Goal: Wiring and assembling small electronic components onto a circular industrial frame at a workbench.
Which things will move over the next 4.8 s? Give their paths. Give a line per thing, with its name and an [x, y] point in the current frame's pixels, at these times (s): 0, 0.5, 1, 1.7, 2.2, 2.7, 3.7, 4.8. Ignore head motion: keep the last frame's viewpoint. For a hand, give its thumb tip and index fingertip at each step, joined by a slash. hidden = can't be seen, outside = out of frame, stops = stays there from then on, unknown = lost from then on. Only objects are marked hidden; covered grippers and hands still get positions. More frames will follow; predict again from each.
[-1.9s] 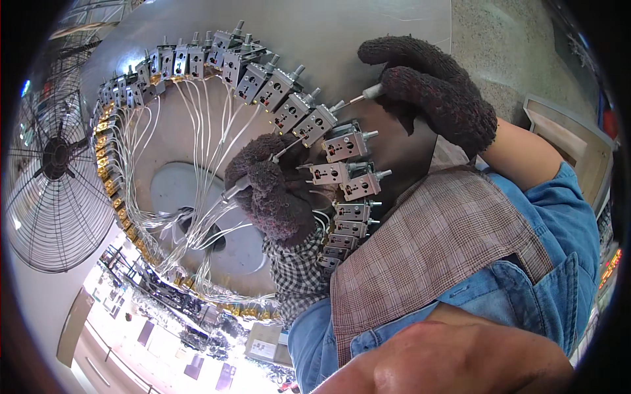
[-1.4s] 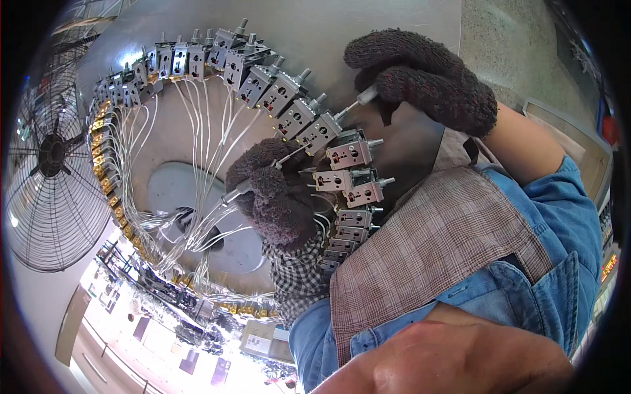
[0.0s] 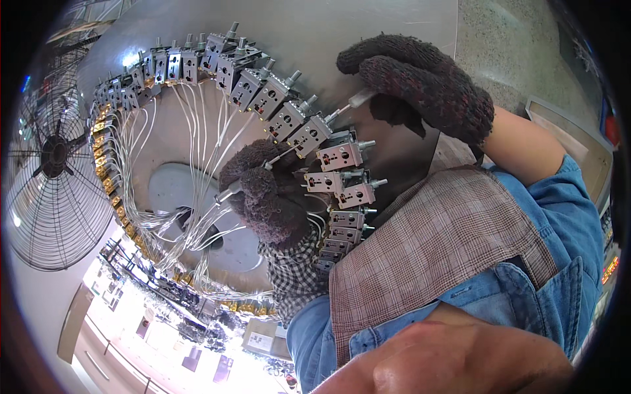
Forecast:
small screwdriver with a gray handle: [358, 99] [363, 96] [407, 132] [393, 145] [389, 138] [383, 132] [380, 136] [374, 136]
tester screwdriver with a metal end cap: [256, 173] [256, 176] [270, 182] [267, 173] [269, 173] [268, 169] [264, 170] [261, 168]
circular frame with wired metal components: [219, 185] [219, 185] [223, 191] [228, 198] stops
left hand: [251, 178]/[246, 152] [246, 181]/[250, 153] [265, 184]/[265, 161] [264, 175]/[264, 153] [270, 173]/[267, 152] [258, 169]/[260, 149] stops
right hand: [375, 75]/[350, 68] [382, 73]/[354, 56] [439, 121]/[415, 94] [421, 151]/[405, 116] [418, 134]/[401, 101] [401, 139]/[386, 105] [403, 130]/[385, 105] [403, 126]/[383, 97]

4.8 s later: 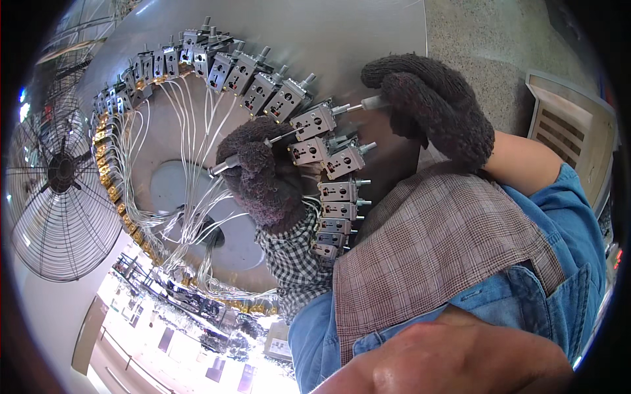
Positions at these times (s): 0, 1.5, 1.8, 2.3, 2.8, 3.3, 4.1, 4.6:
small screwdriver with a gray handle: [371, 103] [367, 100] [367, 99] [384, 95] [315, 70] [358, 69] [355, 99] [351, 101]
tester screwdriver with a metal end cap: [255, 150] [254, 149] [252, 149] [237, 179] [247, 166] [240, 153] stops
left hand: [253, 148]/[249, 131] [243, 153]/[251, 130] [249, 149]/[242, 130] [239, 174]/[236, 150] [239, 165]/[247, 144] [225, 158]/[235, 134] [227, 158]/[238, 131] [227, 151]/[239, 128]
right hand: [400, 88]/[376, 63] [389, 78]/[365, 74] [389, 73]/[366, 63] [407, 79]/[382, 58] [346, 51]/[313, 33] [384, 54]/[358, 31] [380, 93]/[358, 63] [379, 100]/[354, 69]

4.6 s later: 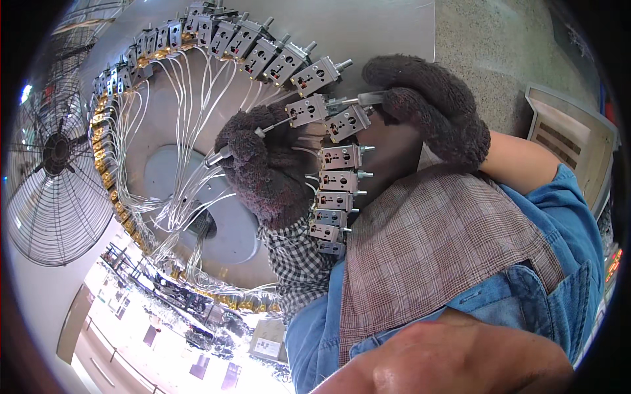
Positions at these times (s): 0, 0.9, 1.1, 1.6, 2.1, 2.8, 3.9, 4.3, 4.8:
right hand: [396, 100]/[373, 67] [409, 103]/[386, 66] [403, 102]/[381, 69] [399, 100]/[380, 65] [397, 93]/[377, 67] [392, 84]/[372, 60] [392, 69]/[367, 63] [398, 87]/[375, 61] [394, 79]/[370, 64]

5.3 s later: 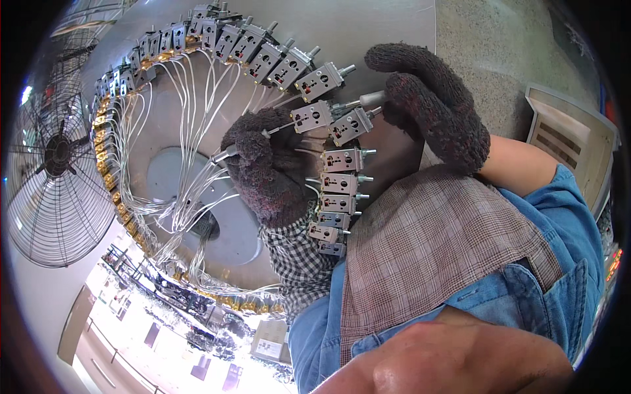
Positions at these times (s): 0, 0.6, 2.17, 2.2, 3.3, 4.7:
small screwdriver with a gray handle: [370, 99] [371, 101] [399, 107] [398, 108] stops
tester screwdriver with a metal end cap: [253, 141] [254, 141] [278, 163] [278, 162] [287, 163] [291, 158]
left hand: [246, 139]/[249, 116] [245, 139]/[254, 121] [272, 168]/[276, 144] [271, 168]/[277, 143] [297, 162]/[298, 143] [292, 161]/[286, 140]
right hand: [398, 84]/[377, 64] [401, 92]/[380, 66] [423, 95]/[401, 70] [422, 96]/[400, 69] [412, 93]/[391, 79] [416, 95]/[395, 76]

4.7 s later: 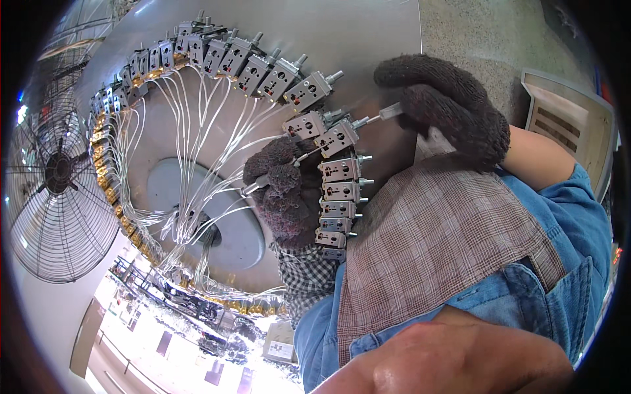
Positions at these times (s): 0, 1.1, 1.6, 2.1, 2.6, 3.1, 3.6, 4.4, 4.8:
small screwdriver with a gray handle: [388, 112] [387, 113] [386, 113] [397, 109] [336, 159] [330, 131] [288, 105] [187, 64] [193, 59]
tester screwdriver with a metal end cap: [283, 170] [281, 172] [279, 170] [273, 178] [255, 196] [210, 280] [213, 278] [218, 273] [241, 193]
circular frame with wired metal components: [216, 180] [216, 180] [216, 180] [216, 180] [216, 180] [218, 194] [221, 188] [194, 200] [188, 195]
left hand: [284, 174]/[277, 151] [282, 178]/[274, 155] [281, 174]/[275, 153] [276, 181]/[275, 151] [250, 191]/[264, 170] [222, 264]/[216, 262] [214, 258]/[213, 256] [196, 265]/[202, 267] [222, 190]/[235, 161]
right hand: [408, 94]/[384, 75] [408, 97]/[383, 72] [406, 89]/[381, 79] [422, 97]/[392, 65] [363, 171]/[336, 139] [354, 130]/[333, 123] [308, 90]/[282, 77] [195, 44]/[183, 49] [206, 39]/[190, 43]

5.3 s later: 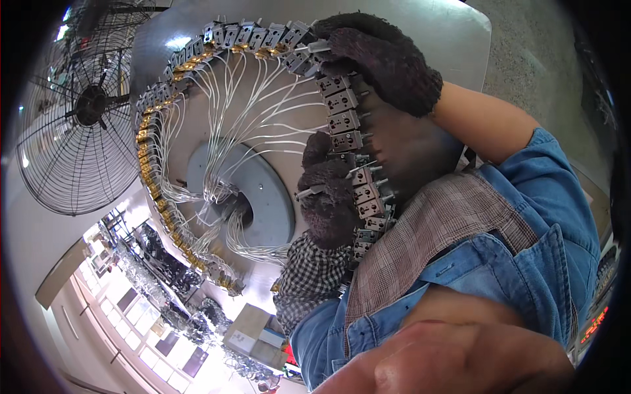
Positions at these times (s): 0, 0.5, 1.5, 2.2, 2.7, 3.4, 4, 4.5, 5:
small screwdriver with a gray handle: [317, 47] [385, 42] [380, 79] [378, 78] [376, 76] stops
tester screwdriver with a metal end cap: [335, 180] [286, 138] [286, 116] [284, 114] [281, 117] [281, 113] stops
left hand: [325, 175]/[327, 144] [275, 135]/[286, 115] [275, 114]/[286, 98] [277, 111]/[289, 99] [275, 110]/[287, 100] [275, 107]/[290, 98] [274, 106]/[293, 99] [274, 110]/[286, 98] [275, 105]/[285, 93]
right hand: [342, 37]/[320, 31] [408, 33]/[389, 23] [399, 70]/[382, 58] [399, 65]/[380, 57] [397, 65]/[377, 53] [396, 57]/[378, 49] [387, 53]/[375, 56] [390, 61]/[373, 53] [394, 53]/[376, 46]

